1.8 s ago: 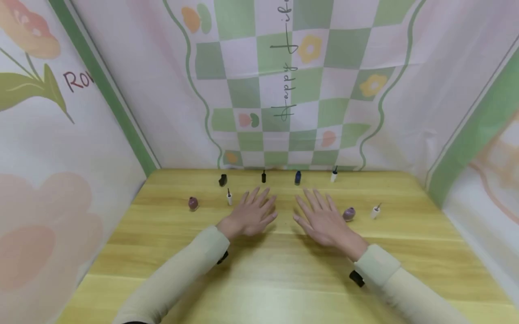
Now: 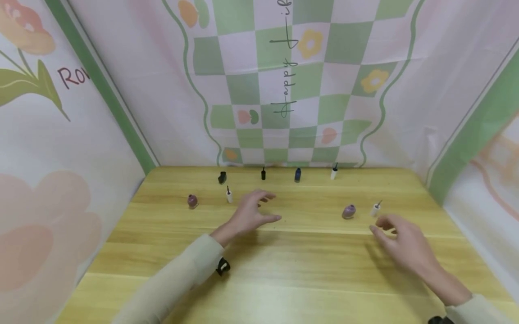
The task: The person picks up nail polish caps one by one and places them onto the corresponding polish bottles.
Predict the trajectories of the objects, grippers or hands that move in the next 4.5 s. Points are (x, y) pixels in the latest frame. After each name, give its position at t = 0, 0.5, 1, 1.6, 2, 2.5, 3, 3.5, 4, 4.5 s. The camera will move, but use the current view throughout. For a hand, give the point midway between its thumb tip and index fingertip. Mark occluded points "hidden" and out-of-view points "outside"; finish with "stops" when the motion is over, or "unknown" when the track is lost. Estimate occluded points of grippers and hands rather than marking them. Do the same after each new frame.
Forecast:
purple nail polish bottle: (349, 212) (349, 212) (349, 212) (349, 212) (349, 212) (349, 210) (350, 210) (341, 209) (319, 200) (303, 199)
white cap with pinkish brush: (375, 210) (375, 210) (375, 210) (375, 209) (375, 208) (376, 208) (376, 207) (376, 208) (367, 202) (353, 201)
left hand: (289, 206) (308, 203) (333, 204) (349, 209) (356, 210) (361, 213) (364, 213) (355, 212) (335, 203) (318, 202)
right hand: (384, 225) (395, 212) (390, 208) (385, 209) (385, 208) (385, 207) (384, 207) (384, 207) (373, 204) (361, 201)

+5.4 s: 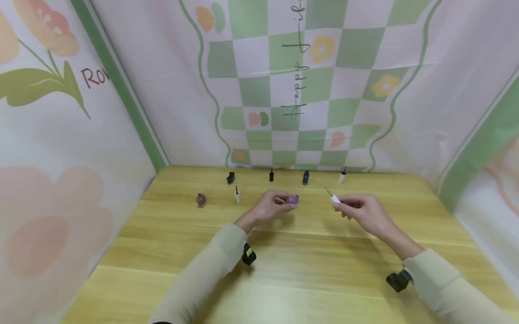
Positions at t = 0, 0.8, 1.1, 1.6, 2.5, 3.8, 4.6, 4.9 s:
purple nail polish bottle: (293, 200) (287, 203) (286, 204) (283, 206) stops
white cap with pinkish brush: (335, 200) (319, 200) (317, 199) (309, 200) (306, 201) (301, 203) (295, 206) (294, 206)
left hand: (307, 202) (300, 207) (298, 207) (296, 209) stops
right hand: (345, 203) (331, 199) (328, 199) (321, 200) (317, 202) (311, 203) (304, 206) (306, 205)

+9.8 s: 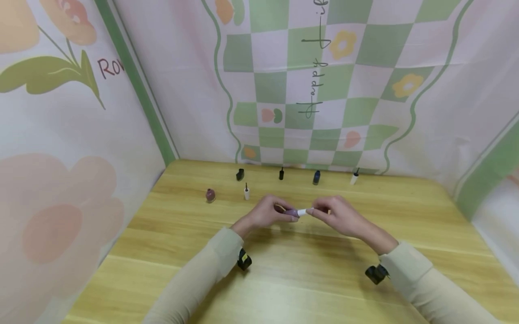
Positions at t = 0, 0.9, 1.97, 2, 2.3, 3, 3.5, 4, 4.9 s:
purple nail polish bottle: (292, 213) (292, 214) (306, 217) (306, 217) (311, 215) (331, 217) (354, 222) (371, 227) (386, 233)
white cap with pinkish brush: (303, 212) (303, 213) (309, 208) (309, 208) (314, 207) (335, 208) (358, 214) (376, 219) (391, 225)
left hand: (308, 217) (308, 217) (320, 220) (320, 220) (324, 219) (344, 220) (367, 226) (383, 231) (396, 237)
right hand: (320, 214) (319, 214) (318, 209) (318, 209) (324, 209) (345, 210) (369, 215) (387, 222) (403, 225)

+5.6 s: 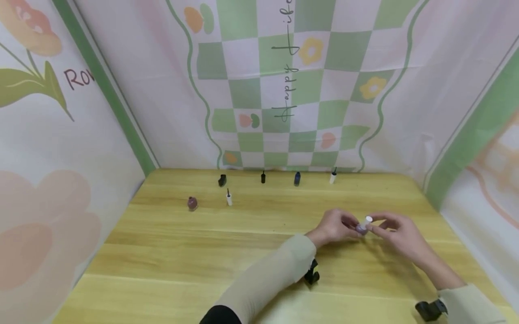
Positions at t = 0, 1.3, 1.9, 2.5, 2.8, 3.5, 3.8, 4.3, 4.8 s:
left hand: (371, 231) (314, 213) (297, 202) (301, 191) (304, 185) (309, 181) stops
right hand: (378, 222) (370, 224) (332, 207) (338, 188) (342, 186) (342, 180) stops

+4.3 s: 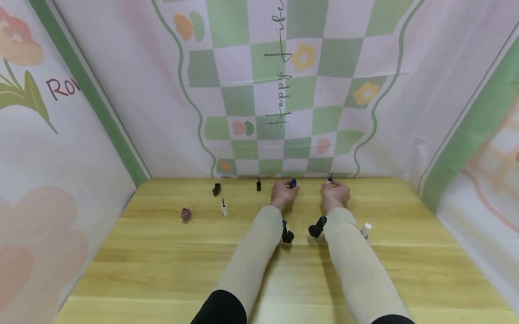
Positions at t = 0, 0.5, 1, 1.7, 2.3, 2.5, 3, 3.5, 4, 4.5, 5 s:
dark blue nail polish bottle: (293, 184) (292, 184) (291, 186) (277, 191) (273, 195) (272, 198) (272, 203) (268, 210) (268, 212) stops
white cap with dark blue brush: (330, 181) (328, 181) (323, 182) (308, 190) (302, 195) (301, 197) (304, 201) (303, 202) (298, 204) (295, 202) (294, 203)
left hand: (305, 184) (304, 184) (304, 186) (293, 193) (287, 195) (287, 198) (287, 206) (283, 213) (282, 216) stops
right hand: (339, 183) (339, 182) (333, 183) (319, 189) (312, 195) (311, 198) (314, 201) (316, 200) (312, 202) (307, 201) (305, 200)

